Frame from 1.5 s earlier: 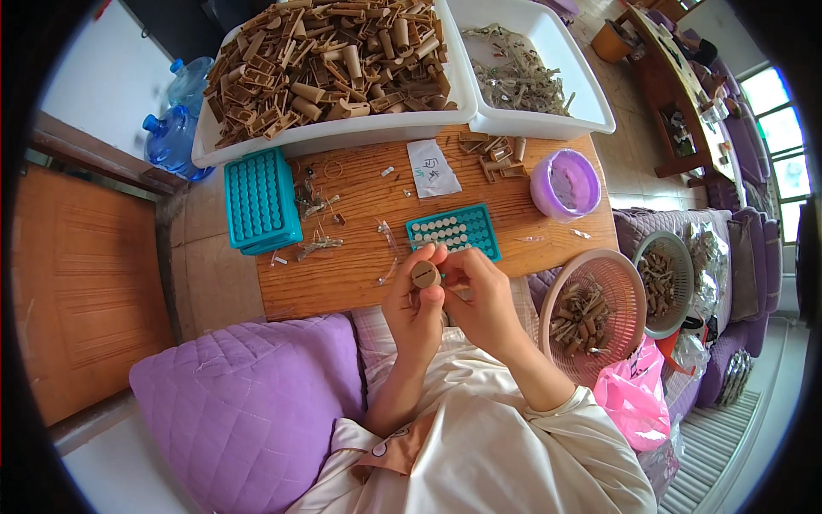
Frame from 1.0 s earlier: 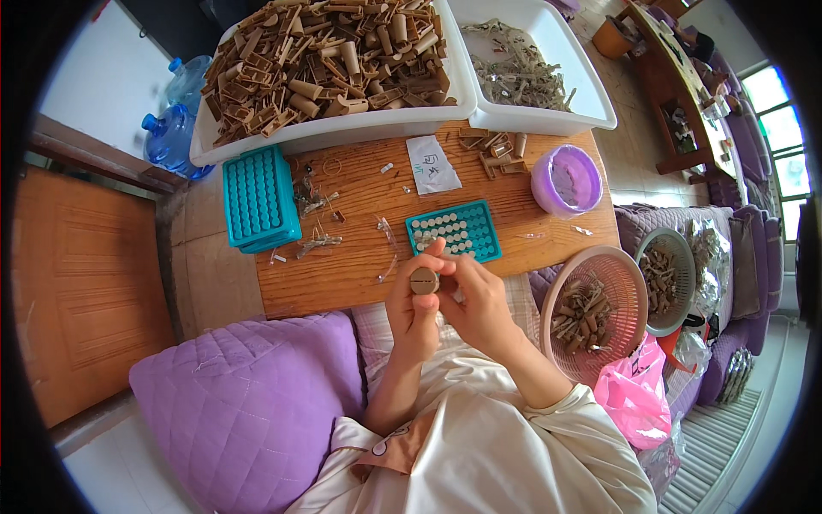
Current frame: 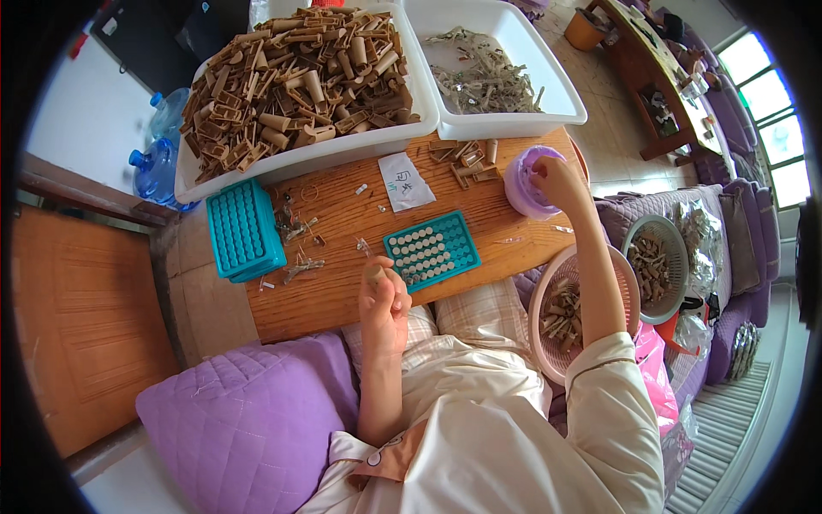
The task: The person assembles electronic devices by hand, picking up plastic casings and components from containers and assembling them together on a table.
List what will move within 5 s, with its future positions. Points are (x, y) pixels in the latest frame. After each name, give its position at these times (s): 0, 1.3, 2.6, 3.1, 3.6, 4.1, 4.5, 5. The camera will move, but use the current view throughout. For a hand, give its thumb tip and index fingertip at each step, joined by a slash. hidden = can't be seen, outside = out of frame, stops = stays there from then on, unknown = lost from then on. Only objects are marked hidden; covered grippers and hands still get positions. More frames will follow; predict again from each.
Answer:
brown cork-shaped light with wire bundle: (376, 275) (433, 295) (432, 295) (467, 307) (540, 256) hidden hidden hidden
left hand: (372, 279)/(390, 264) (405, 287)/(438, 273) (422, 282)/(439, 267) (465, 322)/(482, 336) (433, 303)/(442, 302) (365, 199)/(362, 185) (356, 123)/(340, 124) (355, 115)/(347, 108)
right hand: (534, 174)/(536, 169) (456, 275)/(448, 262) (446, 277)/(440, 266) (492, 282)/(445, 303) (553, 262)/(527, 253) (611, 291)/(606, 272) (494, 93)/(491, 84) (494, 32)/(486, 29)

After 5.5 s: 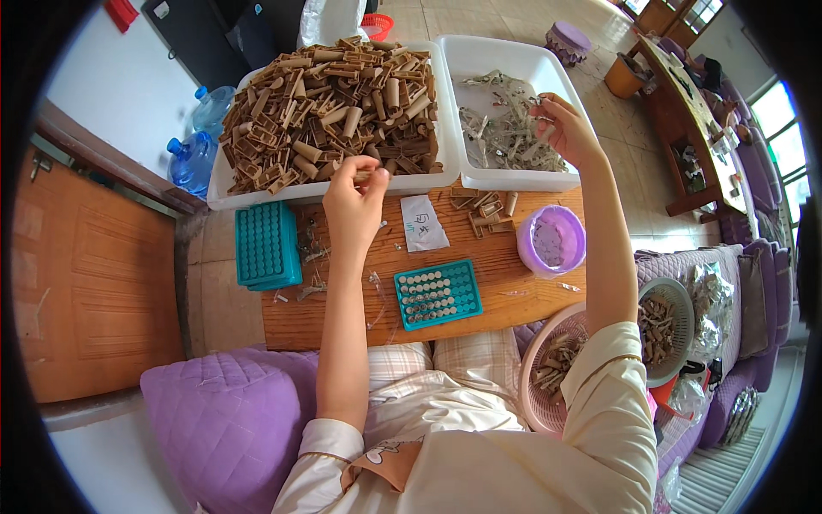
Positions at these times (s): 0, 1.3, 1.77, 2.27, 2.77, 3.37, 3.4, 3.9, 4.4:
brown plastic casing body: (366, 173) (392, 334) (382, 321) (392, 328) (387, 317) (383, 316) (385, 316) (401, 318) (401, 312)
silver LED wire bundle: (537, 108) (417, 337) (424, 328) (411, 332) (399, 344) (373, 288) (377, 295) hidden hidden
left hand: (381, 172)/(375, 164) (419, 345)/(412, 326) (363, 323)/(382, 289) (387, 342)/(389, 302) (378, 324)/(373, 287) (369, 319)/(363, 285) (372, 322)/(364, 287) (398, 323)/(384, 288) (397, 309)/(397, 285)
right hand: (546, 100)/(539, 101) (433, 343)/(420, 326) (424, 341)/(427, 323) (407, 342)/(412, 336) (414, 332)/(409, 315) (406, 329)/(403, 285) (405, 328)/(402, 284) (429, 319)/(415, 295) (454, 281)/(455, 274)

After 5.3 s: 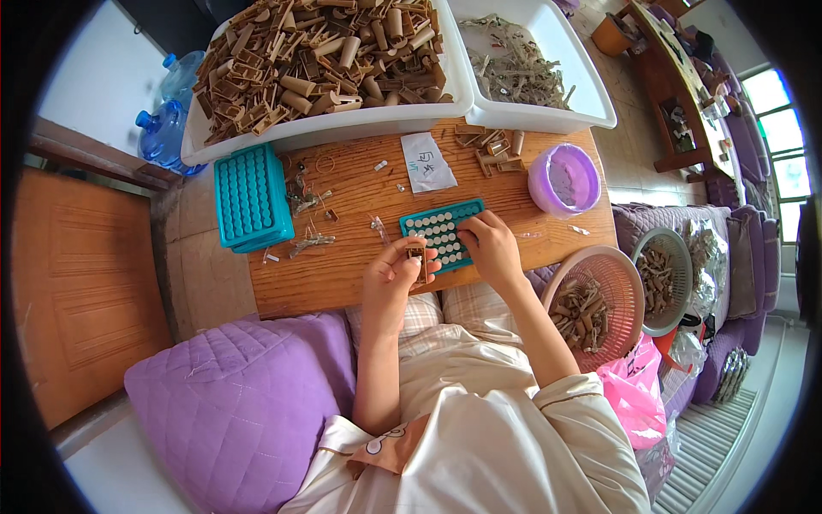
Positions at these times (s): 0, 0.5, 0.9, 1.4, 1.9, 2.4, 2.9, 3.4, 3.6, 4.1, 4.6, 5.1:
brown plastic casing body: (417, 261) (431, 259) (421, 262) (435, 265) (457, 282) (467, 285) (439, 268) (416, 257) (417, 262) (410, 273) (417, 277) (414, 280)
silver LED wire bundle: hidden hidden (420, 241) (428, 251) (436, 260) (463, 262) (445, 250) (414, 234) (419, 235) (413, 242) (408, 238) (410, 235)
brown half-round casing cover: (511, 166) (511, 166) (511, 166) (511, 166) (511, 166) (506, 175) (501, 185) (503, 186) (500, 186) (401, 264) (416, 270) (408, 278)
left hand: (416, 258)/(423, 242) (436, 267)/(436, 243) (423, 262)/(430, 246) (438, 269)/(441, 251) (458, 292)/(460, 274) (467, 294)/(476, 278) (442, 269)/(446, 250) (406, 257)/(406, 231) (407, 266)/(404, 234) (404, 288)/(394, 250) (414, 291)/(402, 252) (425, 290)/(422, 255)
right hand: (464, 235)/(464, 225) (446, 264)/(446, 255) (471, 245)/(466, 229) (457, 261)/(460, 253) (471, 283)/(475, 267) (491, 173)/(497, 153) (488, 205)/(496, 189) (494, 191)/(510, 188) (505, 189)/(512, 186) (435, 266)/(430, 244) (446, 285)/(449, 261) (429, 291)/(436, 255)

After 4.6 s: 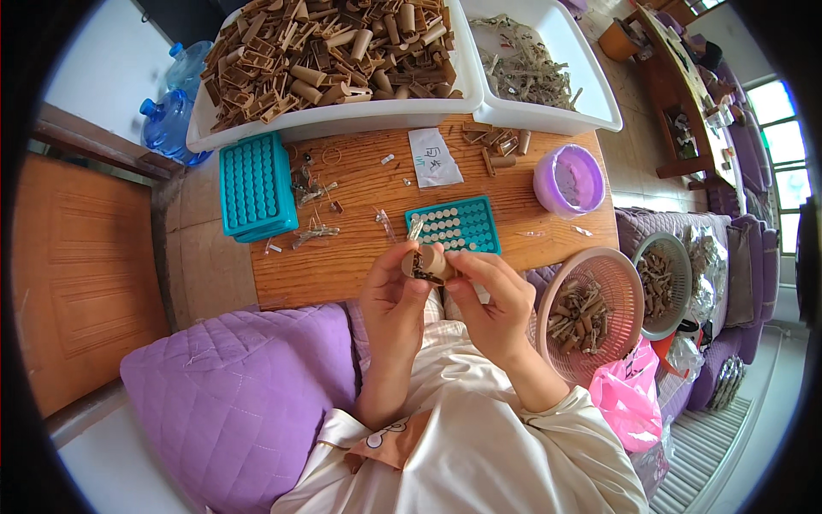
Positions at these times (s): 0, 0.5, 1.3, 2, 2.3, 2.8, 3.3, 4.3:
brown plastic casing body: (424, 269) (420, 273) (363, 252) (416, 251) (422, 256) (435, 260) (451, 268) (456, 272)
silver LED wire bundle: (416, 229) (418, 227) (409, 250) (429, 272) (437, 281) (450, 295) (470, 274) hidden
brown half-round casing cover: (429, 258) (419, 267) (373, 248) (428, 248) (434, 255) (443, 260) (458, 268) (464, 268)
left hand: (421, 283)/(410, 243) (432, 283)/(429, 248) (351, 254)/(365, 234) (396, 256)/(401, 226) (397, 253)/(413, 229) (409, 248)/(440, 237) (430, 256)/(457, 241) (456, 260)/(465, 245)
right hand: (453, 278)/(457, 254) (435, 285)/(444, 248) (567, 173)/(569, 167) (590, 164)/(587, 166) (593, 170)/(590, 162) (463, 226)/(464, 224) (466, 241)/(465, 239) (469, 254)/(474, 255)

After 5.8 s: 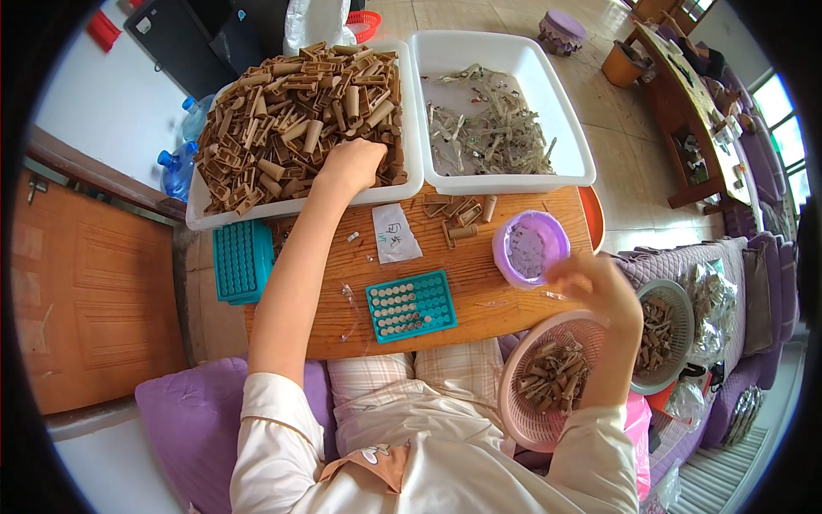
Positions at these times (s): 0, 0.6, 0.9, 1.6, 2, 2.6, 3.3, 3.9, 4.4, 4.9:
brown plastic casing body: hidden (297, 241) (342, 280) (367, 343) (378, 339) (375, 348) (345, 338) (364, 334) (379, 342) (382, 345)
silver LED wire bundle: hidden (474, 84) (503, 137) (401, 336) (401, 341) (397, 380) (369, 370) hidden hidden hidden
left hand: (369, 174)/(376, 159) (309, 247)/(311, 234) (354, 289)/(355, 271) (407, 345)/(392, 323) (350, 342)/(378, 314) (369, 358)/(374, 317) (328, 341)/(328, 313) (358, 337)/(355, 315) (375, 341)/(374, 318) (378, 343)/(380, 320)
right hand: (563, 281)/(553, 266) (497, 101)/(490, 89) (516, 139)/(503, 109) (423, 334)/(418, 328) (416, 347)/(416, 345) (409, 370)/(388, 359) (378, 352)/(369, 325) (374, 348)/(371, 315) (409, 322)/(407, 302) (430, 291)/(435, 285)

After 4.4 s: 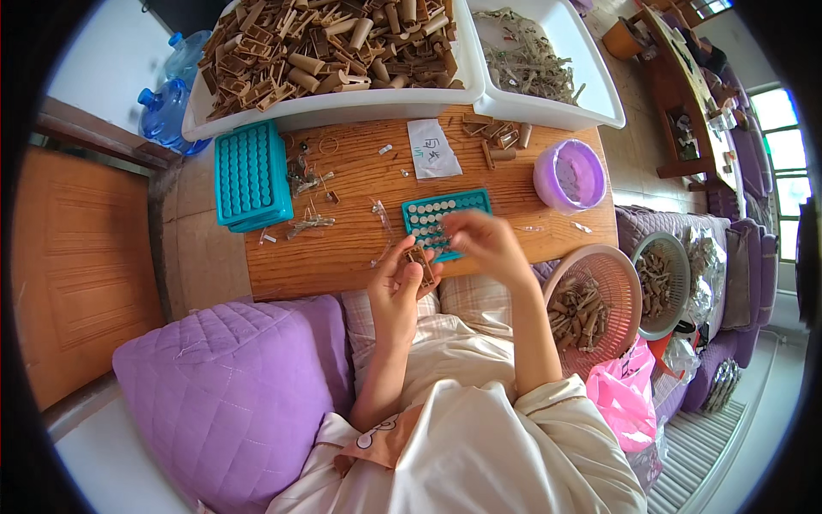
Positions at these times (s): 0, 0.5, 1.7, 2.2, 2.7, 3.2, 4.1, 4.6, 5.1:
brown plastic casing body: (420, 265) (425, 267) (433, 273) (434, 274) (440, 276) (431, 272) (455, 288) (450, 278) (438, 282)
left hand: (418, 262)/(410, 239) (423, 263)/(418, 241) (434, 274)/(435, 258) (435, 276)/(439, 257) (444, 283)/(446, 263) (433, 269)/(440, 259) (457, 298)/(455, 273) (455, 286)/(460, 268) (441, 277)/(445, 260)
right hand: (451, 242)/(447, 220) (465, 213)/(470, 207) (462, 273)/(456, 263) (477, 245)/(478, 235) (467, 287)/(461, 275) (467, 219)/(467, 213) (469, 287)/(472, 273) (467, 248)/(462, 220) (489, 170)/(495, 162)

